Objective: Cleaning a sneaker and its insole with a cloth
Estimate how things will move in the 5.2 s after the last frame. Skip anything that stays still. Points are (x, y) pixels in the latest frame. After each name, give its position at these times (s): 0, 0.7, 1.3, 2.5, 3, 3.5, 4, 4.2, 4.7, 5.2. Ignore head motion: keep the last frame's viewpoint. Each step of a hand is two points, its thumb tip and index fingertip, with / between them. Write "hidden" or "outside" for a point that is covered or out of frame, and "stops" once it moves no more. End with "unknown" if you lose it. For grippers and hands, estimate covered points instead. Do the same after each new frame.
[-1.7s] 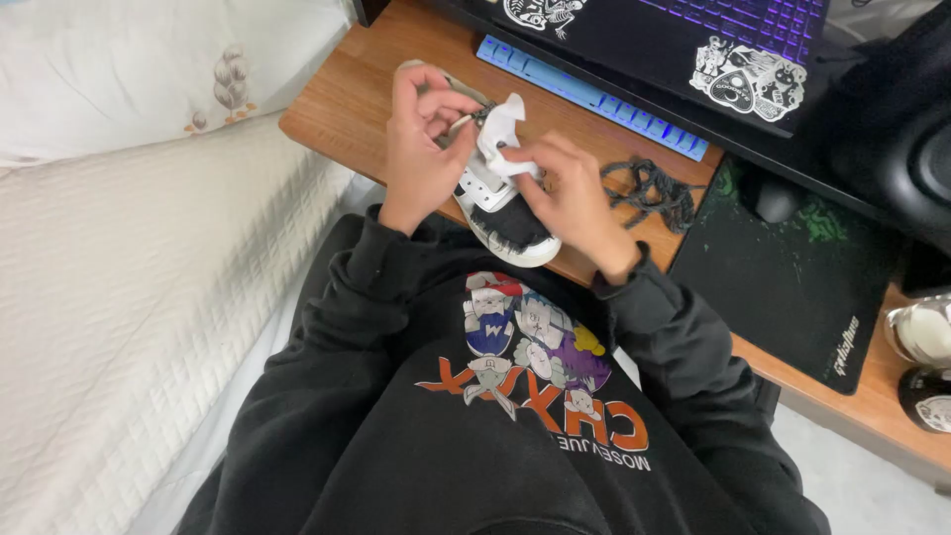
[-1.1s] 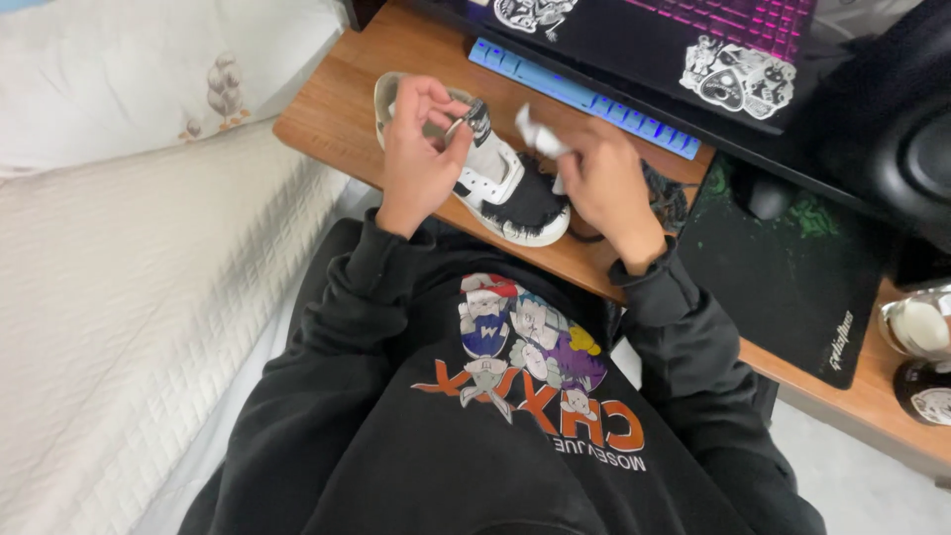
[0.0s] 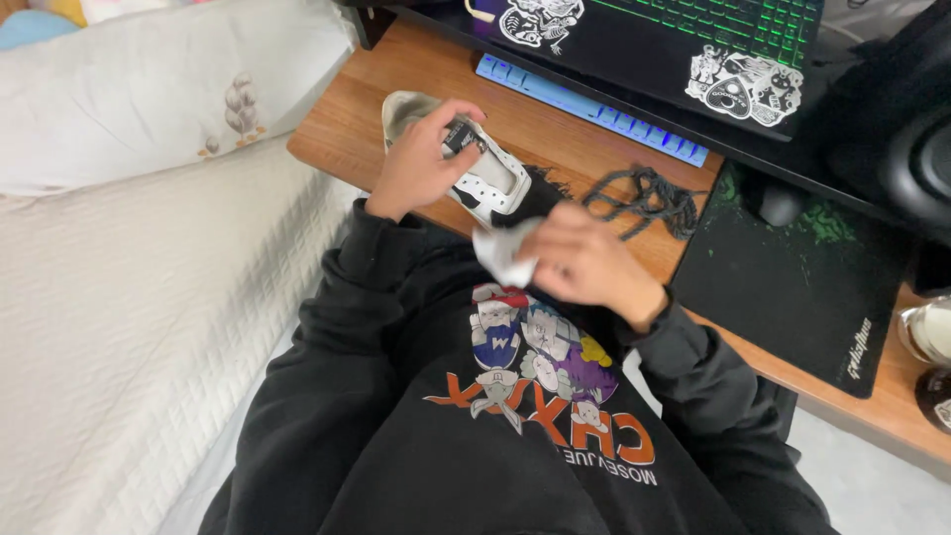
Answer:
black and white sneaker: (478, 171) (431, 178) (419, 178) (454, 183) (474, 175) (479, 154) (470, 142) (471, 140) (473, 152) (466, 155)
white cloth: (505, 253) (541, 159) (434, 187) (451, 135) (556, 64) (522, 191) (505, 170) (506, 166) (510, 157) (508, 157)
left hand: (474, 149)/(481, 124) (424, 165)/(446, 125) (435, 94)/(401, 85) (449, 110)/(458, 84) (439, 112)/(452, 87) (502, 215)/(509, 184) (495, 199)/(496, 165) (494, 195)/(491, 162) stops
right hand: (531, 255)/(522, 261) (560, 175)/(545, 149) (454, 187)/(447, 185) (472, 127)/(461, 109) (574, 72)/(582, 64) (520, 255)/(520, 204) (514, 218)/(520, 181) (512, 221)/(517, 177) (515, 222)/(514, 167) (510, 239)/(514, 164)

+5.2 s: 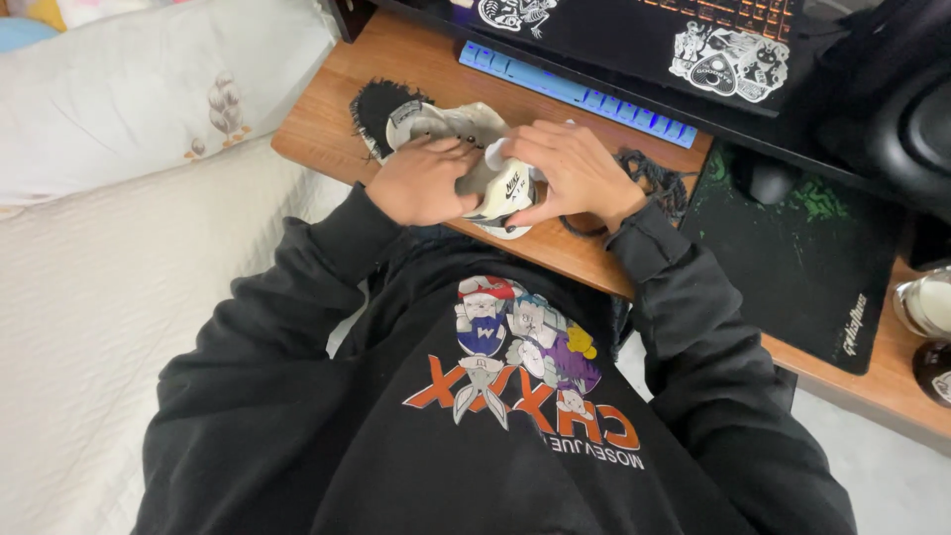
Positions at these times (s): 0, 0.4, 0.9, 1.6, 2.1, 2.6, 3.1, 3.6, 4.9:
black and white sneaker: (449, 152) (446, 150) (446, 150) (444, 151) (440, 150) (425, 122) stops
white cloth: (496, 153) (500, 151) (499, 151) (499, 146) (527, 125) (560, 119) (567, 181) (588, 200) (461, 204)
off-white insole: hidden hidden hidden hidden (477, 141) (463, 135) (434, 123) (537, 204) (478, 249)
left hand: (482, 196)/(480, 154) (485, 196)/(468, 172) (484, 197)/(478, 160) (487, 197)/(484, 159) (463, 132)/(462, 129) unknown
right hand: (502, 235)/(503, 159) (503, 229)/(504, 156) (499, 228)/(505, 157) (503, 225)/(503, 155) (506, 195)/(518, 133) (546, 170)/(568, 103) (567, 196)/(581, 177) (574, 188)/(622, 201) (469, 230)/(457, 200)

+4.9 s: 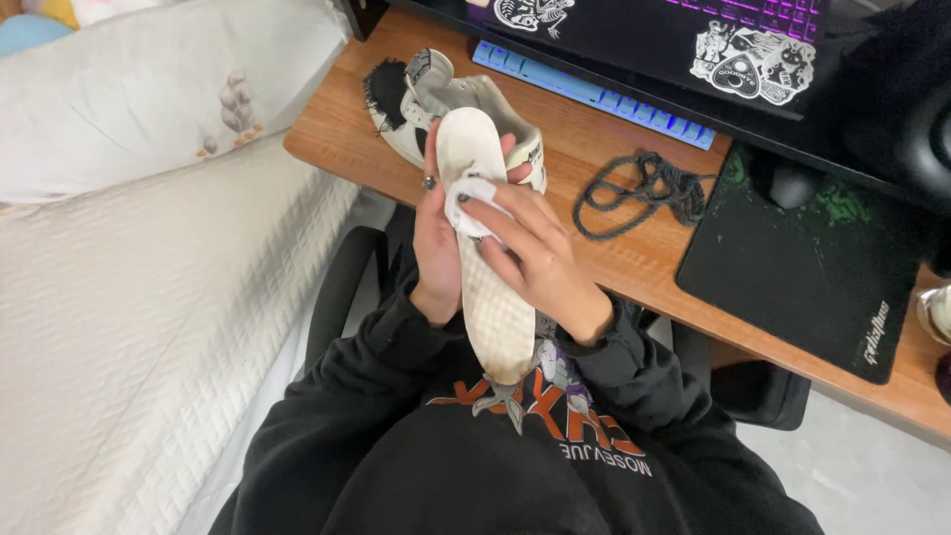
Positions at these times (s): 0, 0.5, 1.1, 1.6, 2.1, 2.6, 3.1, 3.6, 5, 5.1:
white cloth: (471, 205) (466, 173) (503, 161) (484, 196) (455, 194) (530, 146) (452, 218) (541, 151) (463, 218) (480, 193)
off-white insole: (487, 250) (497, 252) (507, 265) (496, 261) (495, 261) (508, 256) (474, 237) (514, 208) (423, 144) (440, 147)
left hand: (445, 181)/(441, 129) (480, 182)/(505, 154) (474, 180)/(511, 150) (469, 194)/(497, 144) (448, 177)/(491, 148) (492, 192)/(495, 128) (423, 193)/(478, 157) (532, 227)/(510, 153) (388, 167)/(434, 119) (417, 170)/(446, 126)
right hand: (480, 231)/(467, 200) (479, 213)/(464, 183) (505, 188)/(481, 167) (496, 228)/(466, 200) (480, 244)/(456, 221) (529, 185)/(511, 154) (464, 249)/(445, 236) (528, 186)/(517, 157) (477, 239)/(455, 233) (492, 218)/(470, 207)

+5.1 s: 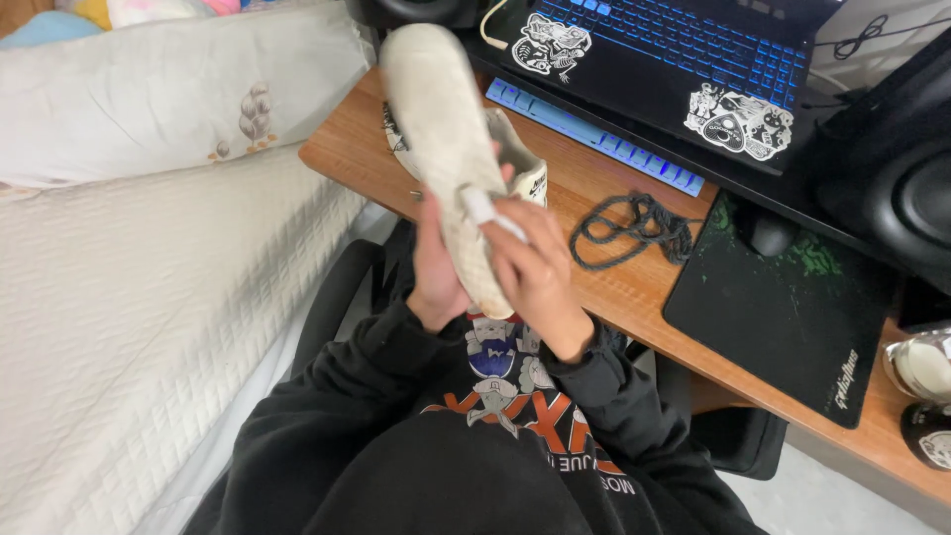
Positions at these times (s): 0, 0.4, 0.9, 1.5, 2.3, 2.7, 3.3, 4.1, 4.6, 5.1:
white cloth: (487, 211) (483, 208) (481, 209) (447, 265) (538, 228) (551, 216) (498, 224) (519, 224) (581, 194) (460, 275)
off-white insole: (453, 166) (478, 150) (402, 138) (377, 138) (454, 129) (401, 140) (411, 147) (477, 149) (520, 184) (414, 148)
left hand: (429, 185)/(460, 148) (468, 229)/(482, 179) (393, 200)/(439, 152) (351, 192)/(401, 136) (440, 192)/(416, 130) (447, 209)/(459, 133) (416, 190)/(469, 144) (474, 186)/(522, 169) (519, 245)/(530, 193) (420, 197)/(430, 126)
right hand: (496, 236)/(478, 223) (496, 233)/(474, 214) (492, 236)/(469, 218) (462, 285)/(439, 279) (517, 240)/(515, 215) (531, 231)/(536, 211) (491, 246)/(481, 232) (519, 240)/(508, 227) (568, 217)/(561, 194) (463, 295)/(458, 294)

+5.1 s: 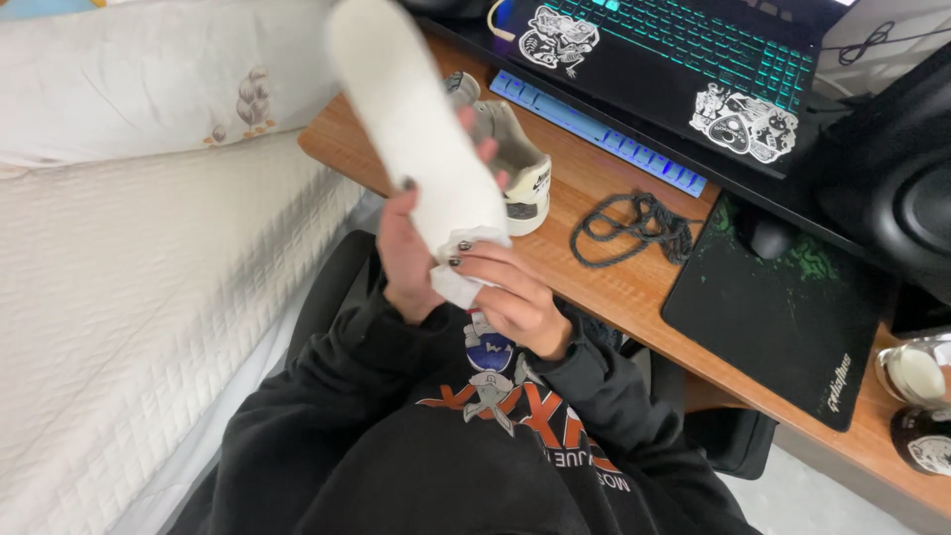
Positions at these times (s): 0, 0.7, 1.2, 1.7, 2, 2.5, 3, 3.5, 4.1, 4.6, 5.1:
white cloth: (464, 270) (470, 269) (538, 238) (488, 250) (561, 204) (495, 230) (601, 186) (470, 276) (495, 229) (534, 225) (446, 266)
off-white insole: (421, 141) (488, 205) (525, 253) (478, 216) (507, 231) (523, 251) (531, 216) (515, 217) (463, 217) (529, 236) (411, 158)
left hand: (426, 191)/(437, 119) (439, 201)/(462, 135) (517, 266)/(533, 219) (472, 218)/(462, 156) (500, 232)/(488, 167) (518, 260)/(535, 199) (517, 248)/(533, 187) (507, 245)/(520, 186) (461, 223)/(421, 128) (517, 284)/(523, 209) (404, 186)/(388, 137)
right hand: (467, 291)/(461, 290) (471, 272)/(470, 273) (519, 243)/(528, 232) (494, 256)/(486, 254) (553, 211)/(545, 203) (503, 243)/(504, 248) (581, 198)/(581, 194) (477, 271)/(487, 277) (496, 237)/(491, 240) (528, 222)/(532, 226) (463, 273)/(461, 288)

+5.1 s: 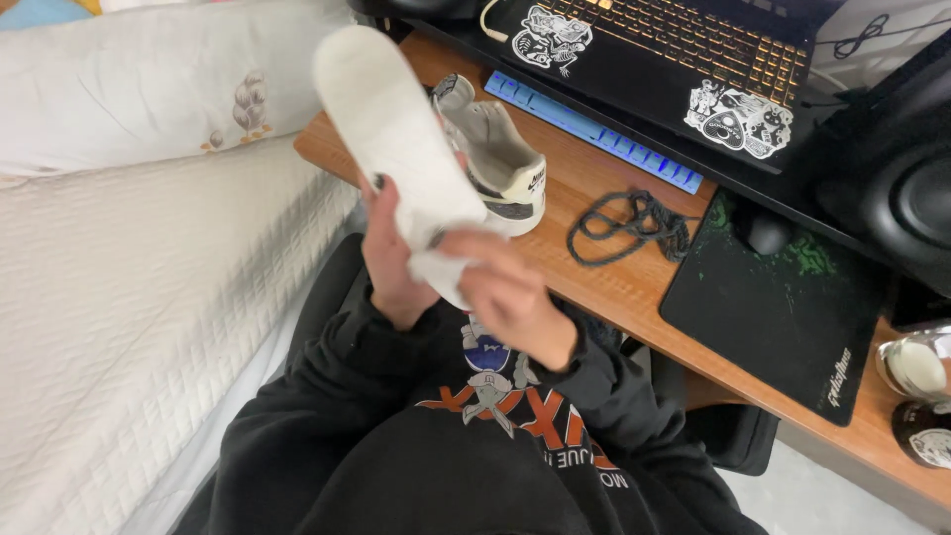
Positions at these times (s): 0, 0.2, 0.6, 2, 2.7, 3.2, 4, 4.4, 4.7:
white cloth: (440, 267) (400, 347) (485, 257) (455, 287) (564, 255) (780, 385) (811, 383) hidden hidden
off-white insole: (404, 160) (406, 166) (492, 204) (389, 148) (515, 257) (732, 343) (766, 336) (774, 329) (797, 322)
left hand: (398, 188)/(381, 139) (381, 173)/(355, 122) (460, 235)/(497, 213) (354, 152)/(395, 109) (480, 241)/(475, 179) (549, 313)/(565, 292) (556, 328)/(570, 326) stops
right hand: (457, 275)/(455, 289) (435, 345)/(421, 357) (493, 267)/(482, 263) (472, 306)/(452, 297) (567, 287)/(569, 270) (782, 327)/(780, 319) (800, 320)/(812, 330) (730, 323)/(781, 304) (764, 299)/(815, 298)

